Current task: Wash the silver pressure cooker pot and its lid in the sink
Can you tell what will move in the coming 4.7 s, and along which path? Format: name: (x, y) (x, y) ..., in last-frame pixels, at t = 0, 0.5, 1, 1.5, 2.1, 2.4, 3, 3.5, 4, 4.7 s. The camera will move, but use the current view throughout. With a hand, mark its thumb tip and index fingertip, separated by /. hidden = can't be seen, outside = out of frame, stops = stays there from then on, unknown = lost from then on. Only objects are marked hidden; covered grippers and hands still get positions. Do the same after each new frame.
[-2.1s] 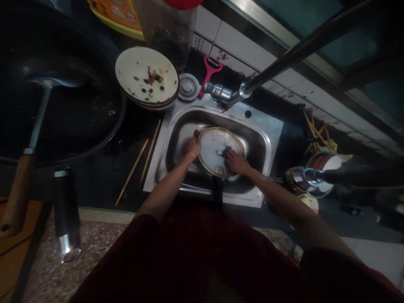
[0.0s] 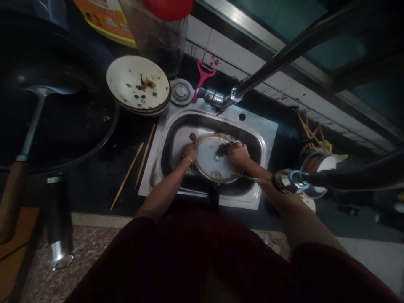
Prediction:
dark scouring pad: (223, 150) (204, 155) (227, 167) (214, 165) (204, 149) (208, 153) (209, 163) (223, 156) (227, 167) (218, 175)
right hand: (228, 152)/(227, 153) (209, 157)/(204, 157) (230, 172)/(221, 167) (222, 170)/(212, 165) (210, 159)/(205, 152) (211, 160)/(207, 152) (213, 163)/(211, 161) (228, 164)/(223, 158) (230, 170)/(228, 166) (221, 173)/(219, 174)

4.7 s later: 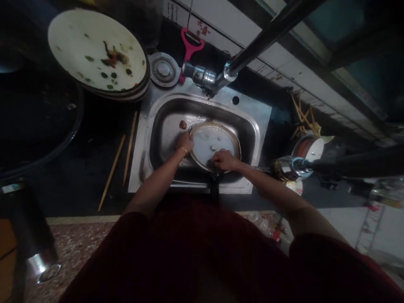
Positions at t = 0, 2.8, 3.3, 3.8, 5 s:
silver pressure cooker lid: (215, 146) (224, 163) (219, 153) stops
dark scouring pad: (212, 164) (200, 147) (200, 142) (200, 137) hidden
left hand: (191, 137)/(192, 137) (196, 150)/(195, 145) (194, 147)/(194, 145) (195, 146)/(195, 145) (196, 144)/(196, 135)
right hand: (215, 162)/(213, 163) (200, 149)/(197, 148) unknown

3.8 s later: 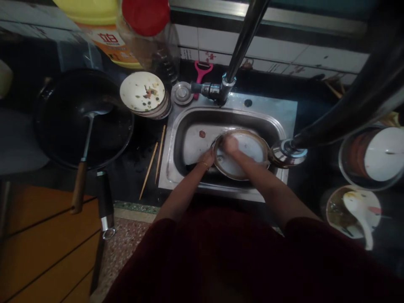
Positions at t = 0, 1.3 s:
left hand: (214, 151)/(215, 149) (214, 147)/(213, 140)

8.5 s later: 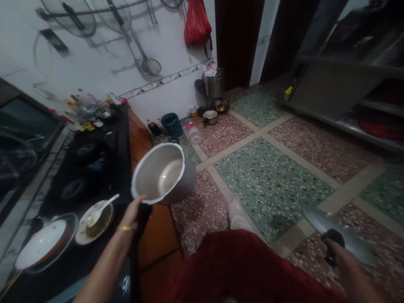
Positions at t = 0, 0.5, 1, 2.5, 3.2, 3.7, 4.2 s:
silver pressure cooker lid: hidden (272, 136) (225, 94) (194, 114) stops
silver pressure cooker pot: (163, 175) (201, 136) (197, 111) hidden (195, 118) (195, 118) hidden
stained pressure cooker lid with yellowed rim: (210, 114) (210, 114) (210, 114) (210, 114) (210, 114) (210, 115) (200, 107)
left hand: (146, 198)/(148, 201) (194, 142)/(195, 145) (193, 115)/(193, 117) unknown

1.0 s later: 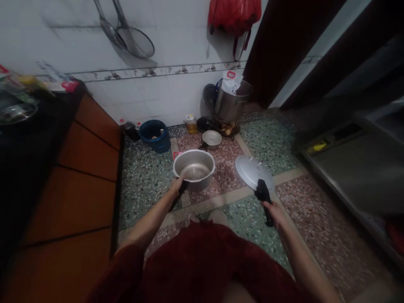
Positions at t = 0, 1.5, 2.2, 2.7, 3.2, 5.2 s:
silver pressure cooker lid: (254, 173) (192, 132) (192, 134) (192, 134) (192, 134) hidden
silver pressure cooker pot: (194, 169) hidden (192, 138) (192, 138) hidden hidden
stained pressure cooker lid with yellowed rim: (212, 137) (212, 137) (212, 137) (213, 139) (203, 132) hidden
dull grey-brown pressure cooker pot: (212, 144) (212, 144) (212, 144) (214, 143) (220, 140) hidden
right hand: (261, 204)/(263, 205) (196, 147)/(197, 147) (201, 148)/(200, 149) (207, 149)/(204, 151) (221, 148)/(223, 149) unknown

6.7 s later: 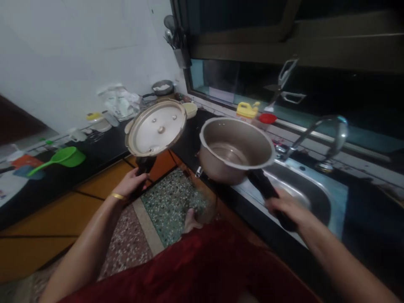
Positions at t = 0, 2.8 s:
stained pressure cooker lid with yellowed rim: (158, 128) (182, 114)
dull grey-brown pressure cooker pot: (235, 151) (189, 122)
left hand: (151, 175)/(145, 174) (239, 142)/(240, 141)

